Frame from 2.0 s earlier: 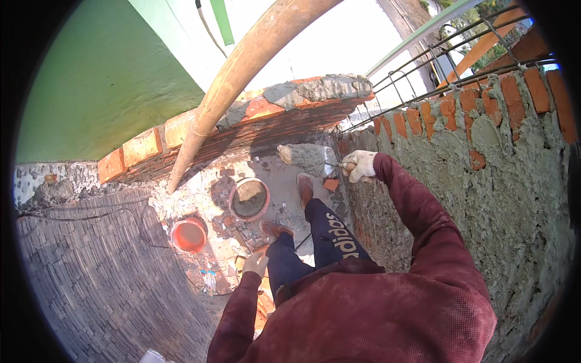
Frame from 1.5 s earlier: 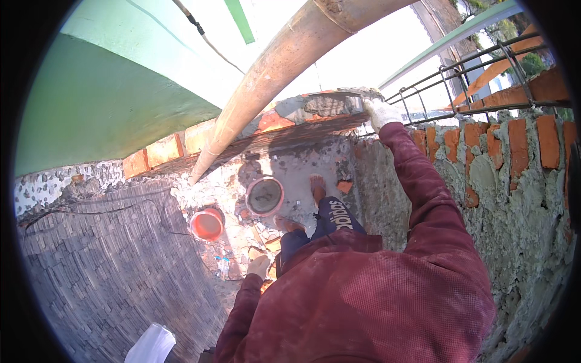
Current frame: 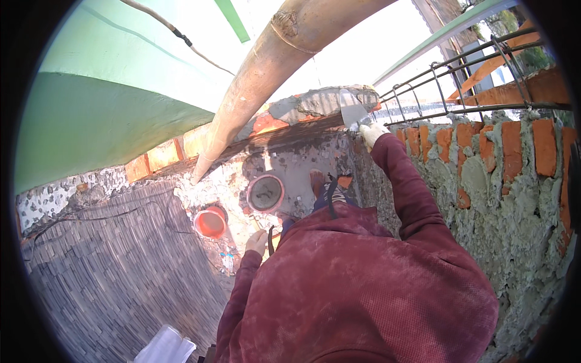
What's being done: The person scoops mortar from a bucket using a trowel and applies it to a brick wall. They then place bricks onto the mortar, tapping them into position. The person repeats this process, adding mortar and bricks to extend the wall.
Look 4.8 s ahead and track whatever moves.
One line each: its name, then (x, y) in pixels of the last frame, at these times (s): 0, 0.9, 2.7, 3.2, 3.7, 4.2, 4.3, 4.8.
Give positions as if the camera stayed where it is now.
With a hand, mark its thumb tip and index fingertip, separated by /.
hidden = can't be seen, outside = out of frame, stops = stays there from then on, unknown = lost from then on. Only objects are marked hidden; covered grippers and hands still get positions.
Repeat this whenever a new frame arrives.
steel trowel with wooden handle: (354, 113) (336, 84) (279, 200) (286, 192) (326, 160) (346, 105) (348, 118) (364, 121)
left hand: (266, 234)/(265, 231) (276, 234)/(275, 231) (312, 256)/(307, 253) (301, 257)/(296, 252) (251, 250)/(244, 241) (243, 262)/(237, 254) (246, 258)/(242, 252) (253, 229)/(250, 222)
right hand: (357, 129)/(362, 137) (349, 89)/(350, 85) (286, 200)/(286, 197) (302, 200)/(301, 195) (323, 191)/(328, 182) (344, 125)/(343, 126) (345, 140)/(342, 142) (367, 136)/(364, 144)

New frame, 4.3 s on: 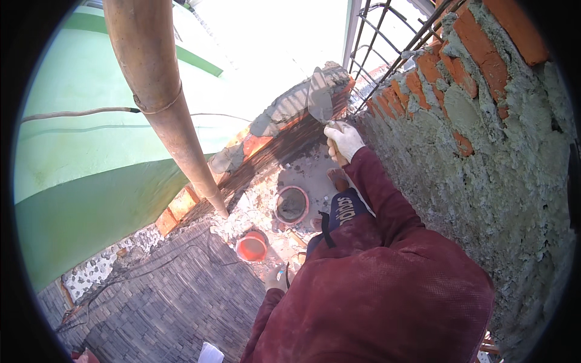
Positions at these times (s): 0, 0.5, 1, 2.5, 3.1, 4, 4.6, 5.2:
steel trowel with wooden handle: (320, 107) (340, 103) (338, 104) (314, 70) (337, 103) (299, 174) (307, 190) (309, 201)
left hand: (284, 272)/(280, 267) (283, 243)/(279, 237) (286, 241)/(284, 238) (300, 252)/(302, 250) (310, 268)/(306, 264) (310, 261)/(311, 259) (344, 266)/(344, 269) (334, 243)/(327, 252)
right hand: (327, 129)/(326, 132) (348, 115)/(351, 125) (345, 119)/(354, 120) (338, 91)/(341, 81) (342, 119)/(329, 123) (313, 197)/(312, 196) (320, 198)/(325, 197) (320, 205)/(323, 202)

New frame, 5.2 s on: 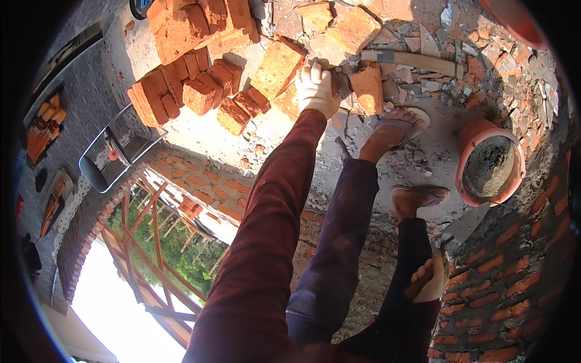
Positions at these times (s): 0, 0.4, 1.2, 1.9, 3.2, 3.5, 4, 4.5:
steel trowel with wooden handle: (460, 231) (457, 230) outside (388, 361) (386, 340) (392, 346) outside outside
red clay brick: (301, 93) (317, 91) outside outside outside stops
left hand: (338, 98)/(323, 68) (324, 104)/(302, 68) outside/(459, 342) outside (437, 352)/(451, 350) (447, 356)/(461, 355) (448, 361)/(464, 352) (452, 357)/(462, 354)
right hand: (440, 254)/(436, 254) (444, 257)/(441, 254) outside outside/(366, 360) (360, 354)/(358, 343) (362, 360)/(363, 348) outside outside

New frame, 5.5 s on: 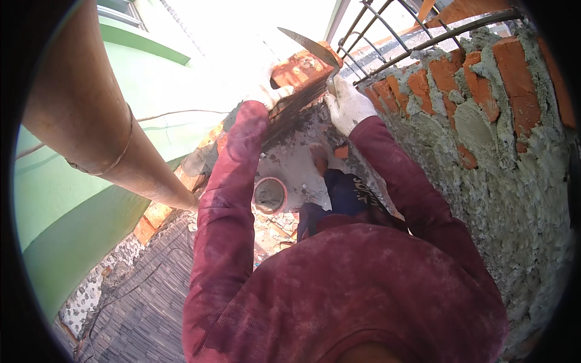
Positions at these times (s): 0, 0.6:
steel trowel with wooden handle: (318, 51) (337, 82)
left hand: (292, 91)/(274, 64) (280, 84)/(267, 66)
right hand: (329, 95)/(335, 85) (377, 118)/(374, 104)

